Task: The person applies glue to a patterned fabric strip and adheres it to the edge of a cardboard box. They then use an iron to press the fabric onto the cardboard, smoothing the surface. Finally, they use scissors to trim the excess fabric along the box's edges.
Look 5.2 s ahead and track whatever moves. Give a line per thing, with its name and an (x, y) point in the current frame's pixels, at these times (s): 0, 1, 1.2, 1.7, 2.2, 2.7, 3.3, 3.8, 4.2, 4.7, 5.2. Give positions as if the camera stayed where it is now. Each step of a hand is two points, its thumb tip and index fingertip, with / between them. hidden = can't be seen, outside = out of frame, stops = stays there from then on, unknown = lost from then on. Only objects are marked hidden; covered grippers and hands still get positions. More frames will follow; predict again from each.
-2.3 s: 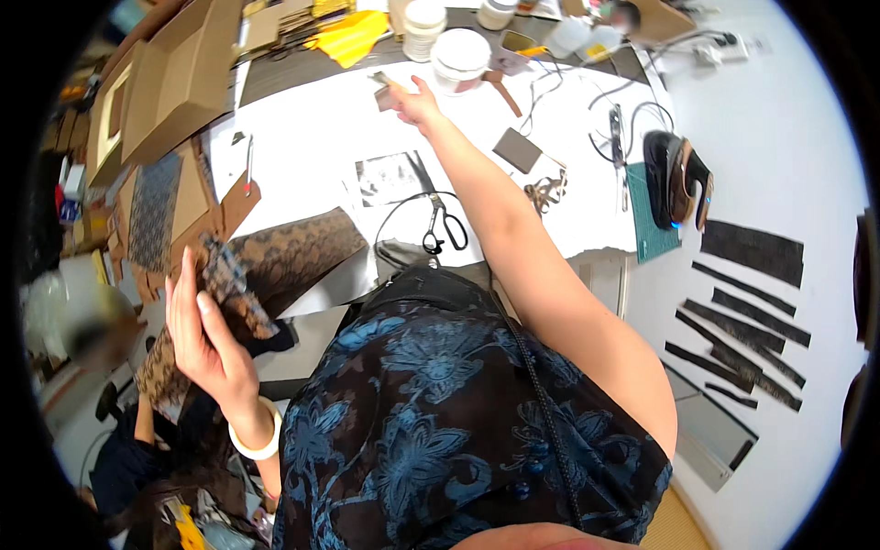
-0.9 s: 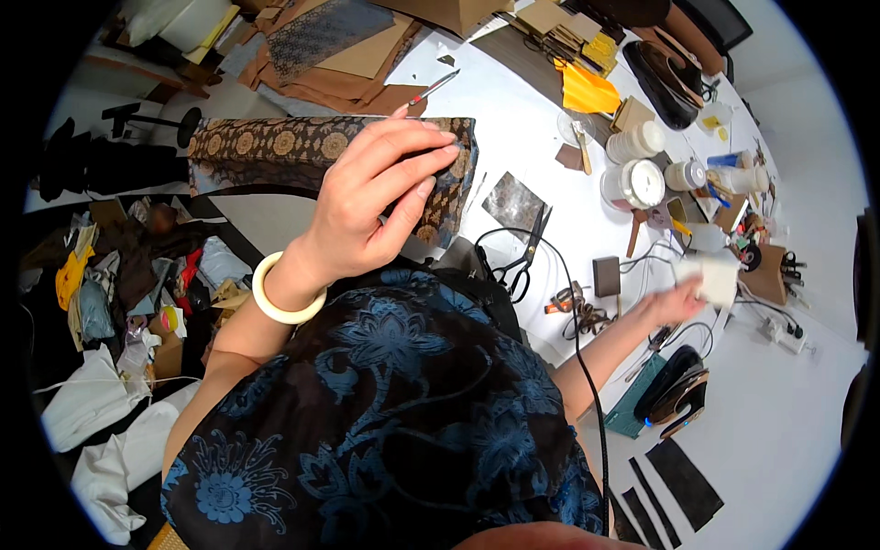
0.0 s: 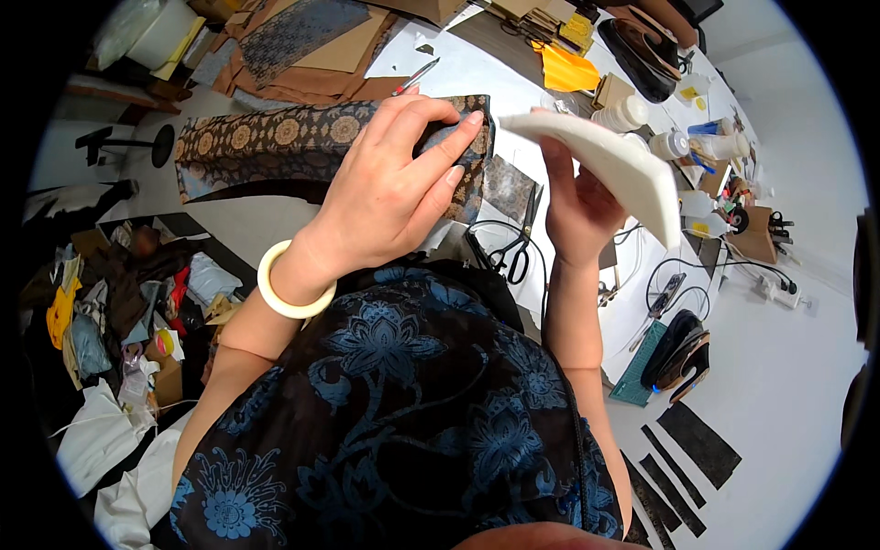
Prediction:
patterned fabric-covered cardboard box: (330, 151) (338, 137) (334, 139) (332, 147) (341, 142) (350, 136) (435, 159) (414, 160) (369, 162) (351, 168) (365, 164)
white rubber pad: (608, 162) (589, 166) (583, 205) (585, 165) (578, 209) (569, 207) (565, 250) (629, 306) (630, 294) (630, 294) hidden
left hand: (447, 169)/(482, 119) (449, 180)/(479, 131) (446, 183)/(477, 135) (444, 180)/(474, 134) (435, 183)/(482, 146) (435, 185)/(480, 148) (414, 138)/(455, 125) (397, 126)/(432, 84) (407, 152)/(457, 102) (460, 180)/(517, 167) (494, 160)/(510, 175)
right hand: (531, 136)/(548, 118) (527, 153)/(545, 135) (525, 168)/(546, 149) (521, 155)/(547, 136) (516, 192)/(535, 169) (515, 189)/(534, 170) (588, 248)/(578, 245) (631, 285)/(642, 295) (466, 187)/(538, 129) (463, 194)/(524, 170) (495, 207)/(529, 184)

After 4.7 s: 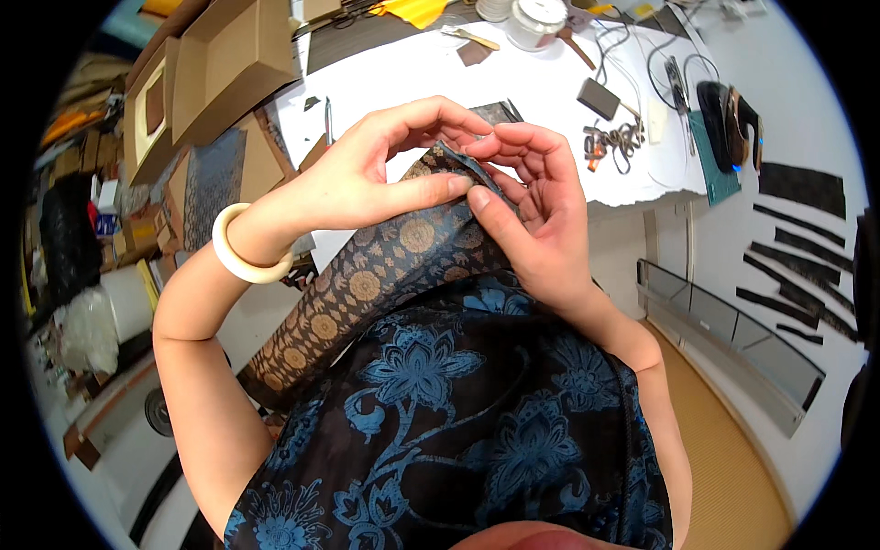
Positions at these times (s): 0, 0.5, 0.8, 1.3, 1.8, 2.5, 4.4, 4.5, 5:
patterned fabric-covered cardboard box: (371, 275) (377, 258) (377, 261) (401, 267) (405, 258) (395, 258) (399, 264) stops
left hand: (460, 196)/(489, 131) (466, 147)/(489, 141) (409, 137)/(428, 96) (462, 168)/(456, 169) (459, 163)/(442, 168) (446, 174)/(442, 156) (460, 166)/(437, 160) (463, 165)/(439, 163) (472, 165)/(451, 167)
right hand: (473, 199)/(496, 129) (508, 183)/(512, 134) (485, 206)/(500, 137) (488, 230)/(508, 214) (496, 214)/(498, 216) (491, 221)/(504, 221) (494, 210)/(499, 212) stops

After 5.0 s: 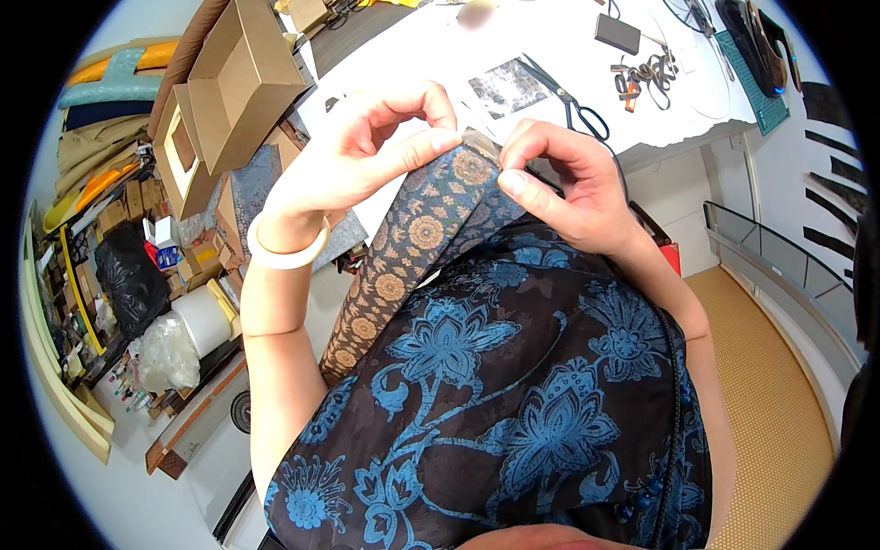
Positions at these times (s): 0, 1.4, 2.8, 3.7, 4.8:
patterned fabric-covered cardboard box: (411, 254) (438, 204) (399, 298) (388, 302) (381, 314)
black and copper cordless iron: (767, 45) (767, 45) hidden (377, 246) (436, 184)
left hand: (456, 143)/(439, 149) (389, 283)/(380, 212) (408, 277)/(344, 257) (364, 299)/(317, 282) (411, 262)/(343, 245)
right hand: (502, 180)/(511, 181) (654, 93)/(651, 89) unknown

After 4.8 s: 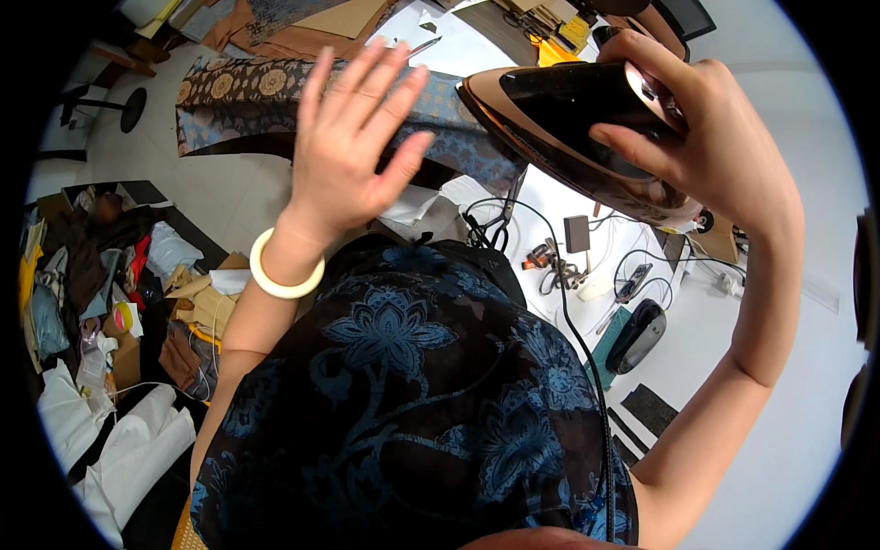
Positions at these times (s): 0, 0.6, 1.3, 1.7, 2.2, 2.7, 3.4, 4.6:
patterned fabric-covered cardboard box: (351, 121) (361, 117) (367, 109) (372, 103) (364, 100) (385, 97) (385, 100) (400, 91)
black and copper cordless iron: (580, 135) (610, 157) (609, 134) (579, 114) (573, 115) (644, 145) (626, 133) (630, 143)
left hand: (419, 131)/(428, 69) (433, 139)/(443, 76) (428, 138)/(437, 72) (427, 128)/(437, 62) (430, 128)/(439, 61) (448, 144)/(468, 87) (446, 154)/(465, 95) (433, 152)/(461, 85)
right hand: (608, 133)/(608, 68) (644, 160)/(650, 108) (644, 131)/(650, 72) (605, 112)/(618, 61) (611, 117)/(617, 67) (670, 131)/(674, 91) (642, 96)/(664, 87) (655, 117)/(670, 87)

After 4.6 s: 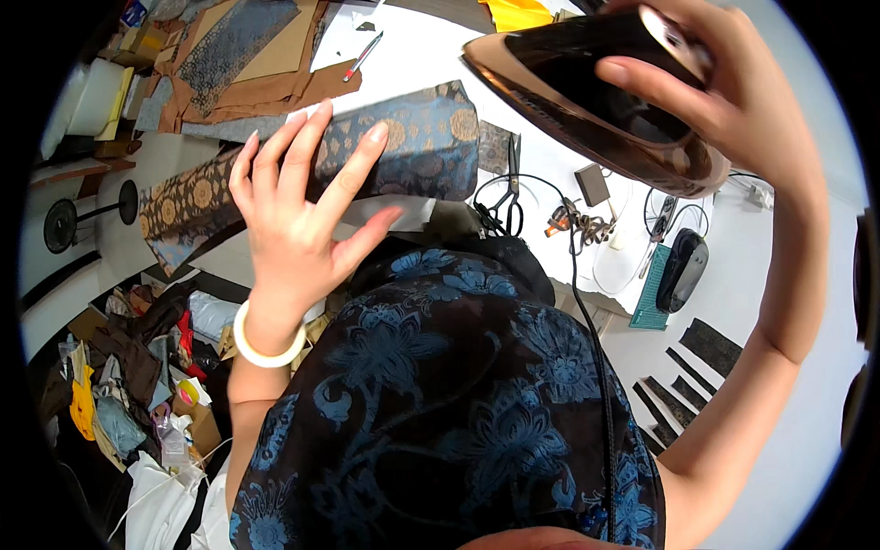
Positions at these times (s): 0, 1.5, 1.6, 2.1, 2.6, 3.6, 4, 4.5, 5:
patterned fabric-covered cardboard box: (316, 168) (355, 140) (354, 140) (352, 143) (354, 143) (339, 160) stops
black and copper cordless iron: (598, 99) (556, 251) (555, 253) (557, 250) (552, 241) (548, 200) (551, 207) stops
left hand: (380, 206)/(371, 132) (444, 98)/(457, 86) (443, 100)/(456, 88) (437, 99)/(459, 86) (454, 105)/(454, 97) (471, 109)/(471, 124) (470, 110)/(467, 125) (466, 110)/(462, 121) (456, 108)/(465, 119)
right hand: (608, 82)/(618, 25) (548, 348)/(622, 275) (548, 348)/(623, 277) (545, 347)/(623, 273) (544, 339)/(624, 262) (571, 240)/(630, 202) (584, 225)/(630, 203) (587, 221)/(621, 197) (623, 205)/(627, 208)

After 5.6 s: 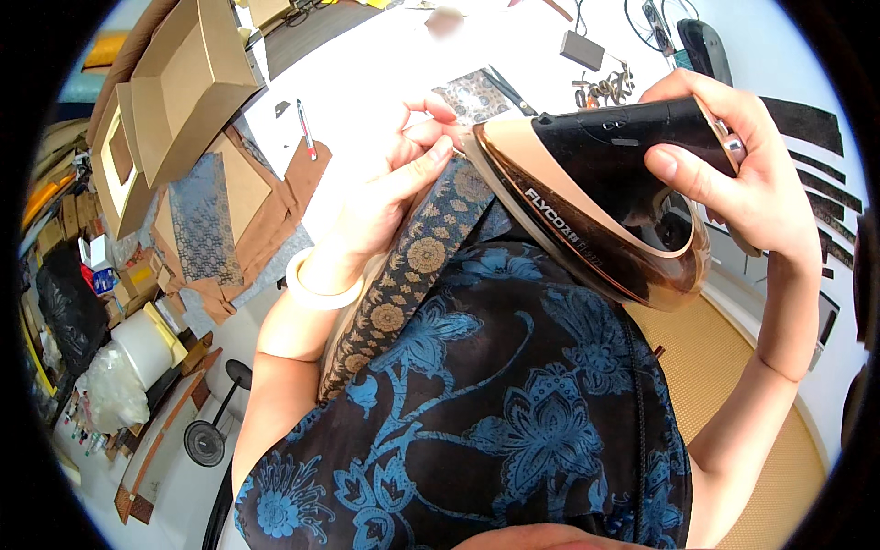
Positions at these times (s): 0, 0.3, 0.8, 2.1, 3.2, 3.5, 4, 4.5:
patterned fabric-covered cardboard box: (406, 275) (389, 242) (355, 216) (322, 283) (321, 300) (327, 285) (322, 298) (322, 331)
black and copper cordless iron: (602, 190) (637, 152) (551, 39) (337, 186) (326, 241) (307, 281) (267, 373) (251, 390)
left hand: (443, 145)/(453, 115) (383, 135)/(394, 90) (353, 264)/(322, 190) (282, 297)/(270, 271) (246, 390)/(242, 342) (265, 355)/(267, 300) (309, 317)/(283, 297) (290, 348)/(280, 308)
right hand: (649, 165)/(648, 135) (697, 116)/(681, 94) (635, 4)/outside (359, 168)/(300, 134) (350, 227)/(277, 194) (329, 270)/(257, 245) (282, 372)/(224, 359) (265, 393)/(216, 378)

